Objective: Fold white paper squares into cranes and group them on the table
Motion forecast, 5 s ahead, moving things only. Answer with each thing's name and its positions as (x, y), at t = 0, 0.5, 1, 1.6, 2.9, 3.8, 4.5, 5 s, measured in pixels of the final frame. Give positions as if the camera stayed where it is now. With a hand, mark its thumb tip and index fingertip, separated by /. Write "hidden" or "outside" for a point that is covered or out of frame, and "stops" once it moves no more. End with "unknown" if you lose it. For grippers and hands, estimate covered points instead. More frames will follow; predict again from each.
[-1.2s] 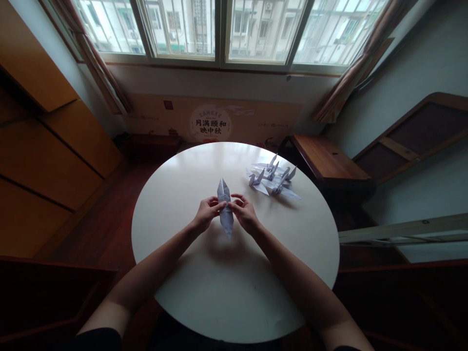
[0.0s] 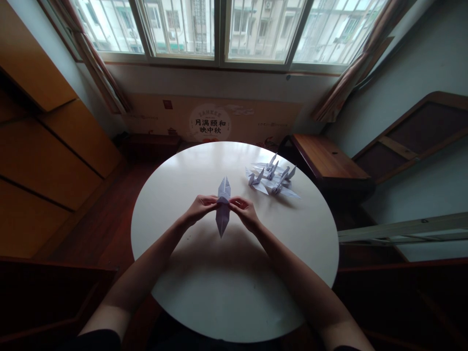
white paper crane: (223, 206) (223, 206) (229, 207) (225, 194) (228, 194) (226, 197) (225, 197) (225, 203)
left hand: (222, 205)/(226, 204) (224, 200)/(218, 191) (229, 204)/(229, 202) (225, 208)/(226, 200) stops
right hand: (228, 205)/(228, 204) (229, 204)/(235, 189) (228, 207)/(231, 197) (230, 203)/(228, 203) (230, 200)/(231, 198) (230, 203)/(233, 194) (229, 205)/(229, 201) (229, 204)/(227, 204)

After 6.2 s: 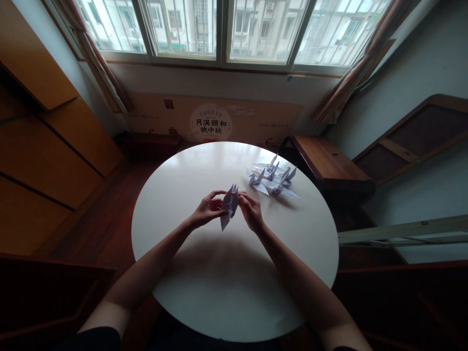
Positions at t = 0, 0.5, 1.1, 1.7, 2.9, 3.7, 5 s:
white paper crane: (229, 206) (229, 204) (225, 200) (225, 202) (215, 215) (213, 212) (231, 200)
left hand: (228, 212)/(228, 194) (229, 211)/(226, 204) (225, 204)/(221, 198) (225, 202)/(222, 202) (226, 205)/(225, 209) (218, 196)/(219, 199) (227, 203)/(224, 206)
right hand: (240, 197)/(231, 197) (241, 196)/(233, 194) (229, 204)/(226, 207) (230, 201)/(229, 208) (229, 205)/(228, 206) (219, 223)/(217, 210) (246, 194)/(238, 205)

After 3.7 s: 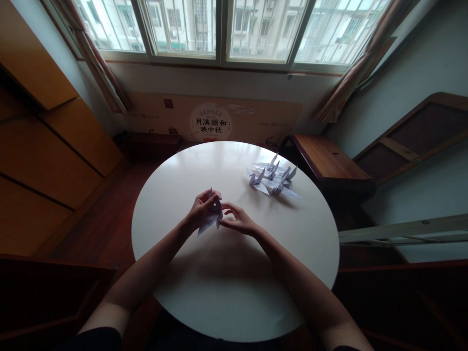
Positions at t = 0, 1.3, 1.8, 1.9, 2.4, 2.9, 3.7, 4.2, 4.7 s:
white paper crane: (213, 213) (231, 200) (232, 201) (232, 200) (233, 198) (232, 192) (244, 174) stops
left hand: (218, 196)/(219, 199) (227, 204)/(224, 206) (227, 205)/(224, 208) (226, 204)/(223, 207) (226, 204)/(223, 205) (226, 197)/(223, 192) (243, 179)/(235, 170) (210, 214)/(206, 196) unknown
right hand: (219, 223)/(217, 210) (246, 194)/(238, 205) (242, 192)/(240, 196) (244, 191)/(242, 196) (245, 191)/(244, 195) (250, 188)/(250, 189) (257, 187)/(255, 183) (239, 200)/(246, 189) unknown

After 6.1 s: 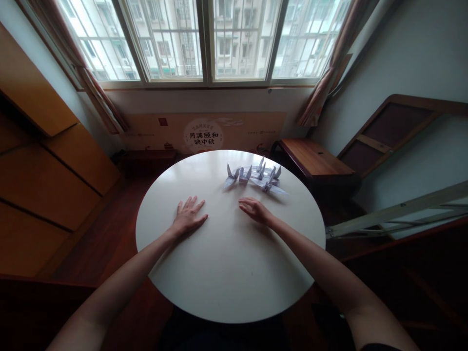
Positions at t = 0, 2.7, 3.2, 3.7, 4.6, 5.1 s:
black smartphone: hidden hidden hidden (390, 322) (364, 300) (357, 294)
left hand: (206, 216)/(204, 202) (215, 212)/(209, 202) unknown

